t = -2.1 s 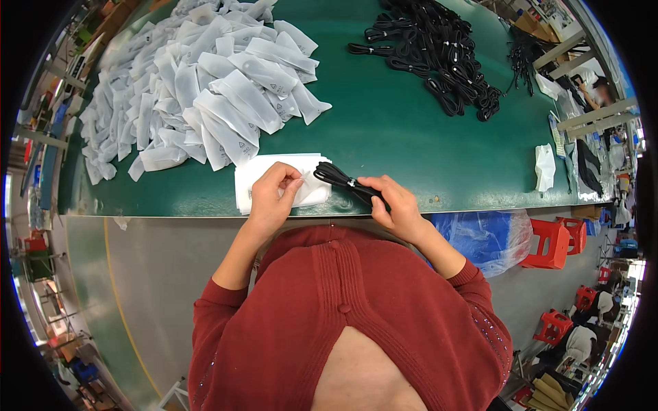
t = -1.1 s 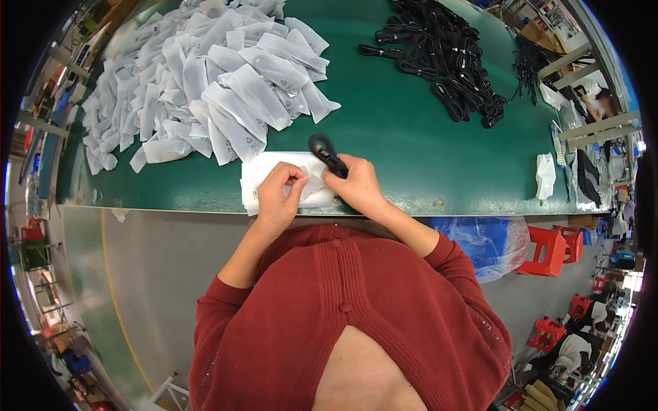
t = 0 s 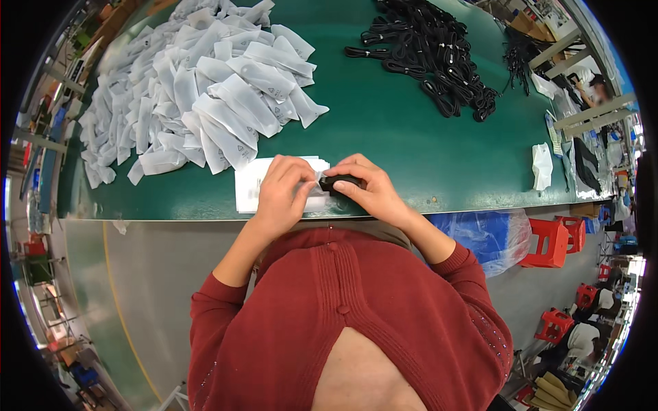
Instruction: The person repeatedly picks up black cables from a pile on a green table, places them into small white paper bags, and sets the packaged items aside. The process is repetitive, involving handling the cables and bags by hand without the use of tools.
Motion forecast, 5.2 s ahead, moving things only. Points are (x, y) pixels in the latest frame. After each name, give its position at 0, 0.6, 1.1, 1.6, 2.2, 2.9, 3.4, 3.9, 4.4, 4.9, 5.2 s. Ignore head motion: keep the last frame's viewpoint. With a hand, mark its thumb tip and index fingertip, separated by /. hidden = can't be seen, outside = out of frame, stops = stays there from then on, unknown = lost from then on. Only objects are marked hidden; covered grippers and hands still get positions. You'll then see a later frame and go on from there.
small white bag: (290, 180) (239, 48) (236, 79) stops
coiled black cable: (439, 98) (436, 96) (360, 145) (346, 186) (336, 179) (313, 159) (328, 154) (334, 153) (332, 182) (334, 186) (335, 169)
small white bag: hidden (284, 184) (280, 185) (279, 184) (275, 157) (281, 183) (282, 184) (282, 183) (281, 183) (272, 163) (273, 162)
left hand: (311, 182)/(308, 179) (206, 59)/(191, 46) (312, 187)/(310, 181) (308, 182)/(306, 180) (303, 172)/(302, 168) (290, 175)/(286, 173) (296, 175)/(292, 173) (298, 174)/(294, 172) (299, 176)/(297, 173) (305, 175)/(303, 174) (295, 165)/(293, 163)
right hand: (337, 186)/(328, 169) (433, 101)/(441, 89) (370, 147)/(364, 139) (347, 189)/(344, 177) (342, 166)/(340, 180) (306, 173)/(313, 154) (323, 168)/(330, 149) (330, 160)/(336, 146) (332, 191)/(332, 173) (333, 170)/(332, 182) (339, 168)/(337, 166)

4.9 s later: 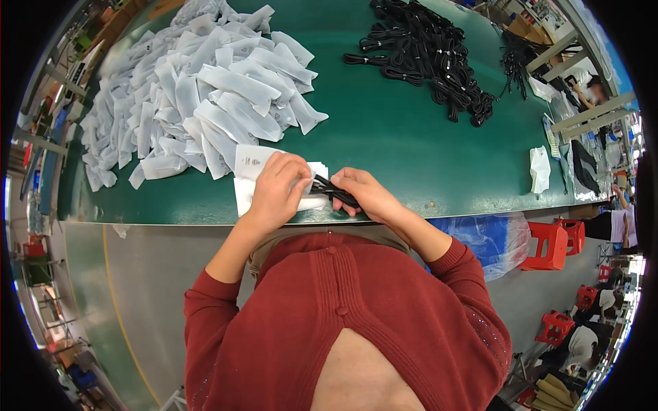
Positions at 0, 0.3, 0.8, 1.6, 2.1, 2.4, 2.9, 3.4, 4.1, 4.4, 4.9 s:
coiled black cable: (334, 191) (335, 174) (372, 165) (340, 184) hidden hidden hidden hidden hidden hidden hidden
small white bag: (273, 169) (274, 167) (281, 186) (290, 170) (259, 86) (240, 78) hidden hidden hidden hidden hidden
pile of filled white bags: (194, 95) (194, 95) (194, 95) (194, 95) (194, 95) (187, 79) (177, 80) (192, 88) stops
coiled black cable: (402, 75) (402, 75) (402, 75) (402, 75) (402, 75) (398, 66) (382, 79) (392, 118) (352, 175) (347, 184) (337, 197)
left hand: (306, 181)/(304, 179) (296, 170)/(294, 168) (302, 171)/(298, 169) (317, 177)/(313, 175) (227, 70)/(230, 64) (299, 134)/(309, 103) (252, 106)/(265, 90) (293, 170)/(289, 157) (314, 186)/(310, 184) (302, 186)/(300, 184) (310, 186)/(307, 184)
right hand: (333, 175)/(332, 187) (340, 173)/(337, 171) (380, 174)/(385, 160) (342, 186)/(344, 176) (347, 109)/(347, 93) (372, 62)/(383, 41) (388, 90)/(391, 75) (398, 131)/(401, 118) (367, 178)/(358, 170) (364, 175)/(348, 182) (344, 193)/(339, 189)

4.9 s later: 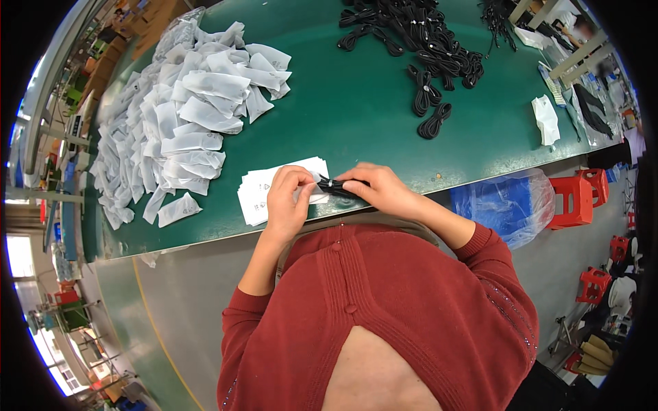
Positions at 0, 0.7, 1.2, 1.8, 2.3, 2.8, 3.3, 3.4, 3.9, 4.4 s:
small white bag: (283, 190) (236, 115) stops
coiled black cable: (434, 121) (434, 116) (405, 136) (342, 185) (339, 171) (327, 162) hidden hidden hidden hidden
small white bag: hidden (284, 190) (285, 191) (284, 191) (294, 186) (302, 175) (300, 143) (301, 135) (282, 114) (282, 114)
coiled black cable: (422, 97) (422, 97) (422, 97) (422, 97) (422, 97) (422, 97) (422, 97) (422, 97) (420, 103) (345, 175)
left hand: (311, 183)/(308, 182) (203, 113)/(202, 102) (318, 188)/(313, 182) (312, 185)/(308, 183) (304, 174)/(298, 172) (302, 158)/(298, 159) (290, 114)/(298, 114) (274, 103)/(285, 101) (314, 188)/(307, 178) (309, 183)/(305, 182)
right hand: (346, 183)/(341, 180) (411, 109)/(413, 100) (414, 144)/(416, 132) (348, 190)/(342, 176) (330, 189)/(325, 176) (322, 177)/(326, 156) (313, 143)/(309, 125) (321, 126)/(318, 111) (412, 112)/(420, 99) (355, 180)/(350, 165)

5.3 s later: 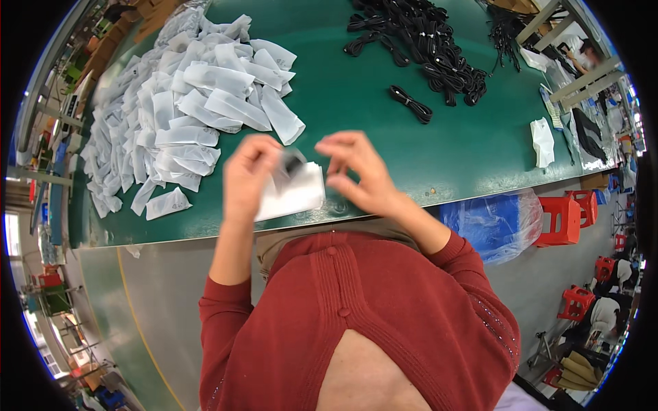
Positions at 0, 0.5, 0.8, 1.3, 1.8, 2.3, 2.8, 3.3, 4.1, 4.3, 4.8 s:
small white bag: (283, 173) (223, 131) (223, 131) (223, 131) (223, 131) (223, 131) hidden hidden hidden hidden hidden
coiled black cable: (410, 104) (395, 122) (347, 168) (341, 193) (337, 198) hidden hidden hidden hidden hidden hidden
small white bag: (292, 194) (292, 194) (278, 193) (279, 193) (299, 201) (276, 142) (202, 118) (189, 84) (195, 159) stops
coiled black cable: hidden hidden hidden hidden hidden hidden hidden (443, 80) (386, 120) (387, 126) (341, 174)
left hand: (275, 154)/(274, 152) (292, 173)/(288, 159) (308, 191)/(305, 188) (309, 194)/(308, 191) (314, 190)/(312, 189) (272, 130)/(275, 131) (207, 114)/(201, 112) (159, 72)/(164, 76) (314, 190)/(309, 185) (307, 185)/(305, 183) (304, 181)/(300, 180)
right hand: (329, 179)/(320, 152) (403, 127)/(402, 116) (350, 178)/(347, 157) (345, 197)/(335, 182) (336, 200)/(330, 184) (315, 175)/(309, 144) (372, 99)/(369, 97) (426, 84)/(443, 64) (397, 111)/(403, 98) (393, 131)/(399, 115) (351, 181)/(355, 171)

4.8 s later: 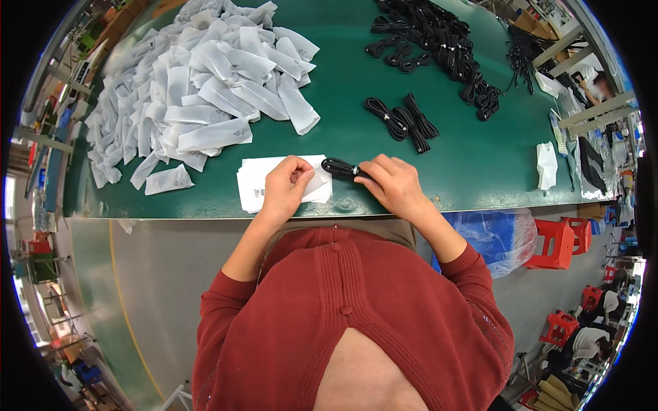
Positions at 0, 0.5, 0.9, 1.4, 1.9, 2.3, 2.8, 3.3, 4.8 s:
coiled black cable: (350, 171) (347, 181) (324, 149) (239, 91) (304, 103) (313, 114) hidden hidden hidden
small white bag: (285, 183) (293, 179) (301, 168) (231, 106) (299, 129) (312, 151) (333, 124) (212, 66) hidden
coiled black cable: (386, 117) (386, 117) (386, 117) (389, 121) (362, 120) (318, 132) (370, 73) (363, 131) hidden
small white bag: hidden hidden hidden (287, 182) (287, 182) (287, 182) (287, 182) (284, 181) (244, 105)
left hand: (311, 174)/(308, 172) (319, 179)/(318, 177) (302, 146)/(300, 146) (219, 78)/(223, 76) (282, 88)/(300, 91) (298, 98)/(308, 104) (345, 137)/(345, 117) (311, 179)/(305, 161) (205, 77)/(205, 69)
right hand: (359, 179)/(364, 170) (345, 177)/(341, 170) (336, 161)/(334, 142) (391, 134)/(394, 120) (340, 137)/(344, 113) (325, 136)/(326, 123) (353, 90)/(350, 76) (362, 145)/(361, 126) (400, 131)/(411, 116)

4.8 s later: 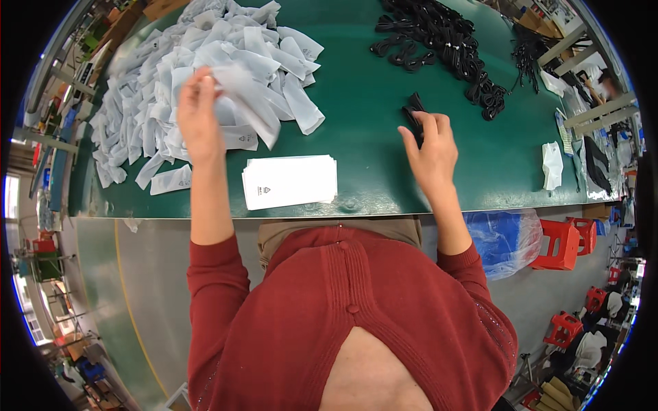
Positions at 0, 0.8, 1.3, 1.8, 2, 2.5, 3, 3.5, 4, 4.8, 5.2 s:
coiled black cable: (416, 128) (359, 183) (354, 191) (343, 170) hidden hidden hidden hidden hidden hidden hidden
small white bag: (290, 182) (290, 183) (300, 179) (314, 187) (274, 123) (239, 96) (239, 96) (239, 96) (239, 96) (239, 96) hidden
coiled black cable: (422, 109) (422, 109) (422, 109) (422, 109) (422, 109) (391, 138) (366, 165) (350, 182) (348, 187) (338, 140) hidden
small white bag: hidden hidden hidden hidden (294, 184) (290, 183) (288, 182) (289, 183) (290, 182) (318, 157) (262, 80)
left hand: (209, 77)/(209, 69) (317, 179)/(315, 178) (329, 190)/(329, 186) (320, 168)/(317, 167) (240, 96)/(245, 91) (336, 192)/(332, 177) (321, 184)/(317, 176) (314, 178)/(311, 175) (313, 179)/(310, 177) (316, 143)/(314, 143) (228, 70)/(224, 59)
right hand: (406, 131)/(417, 116) (374, 195)/(368, 177) (360, 180)/(353, 181) (344, 183)/(347, 163) (394, 126)/(402, 112) (397, 147)/(397, 134) (366, 172)/(371, 163) (356, 190)/(361, 178) (354, 196)/(355, 181) (340, 160)/(350, 147) (352, 96)/(352, 79)

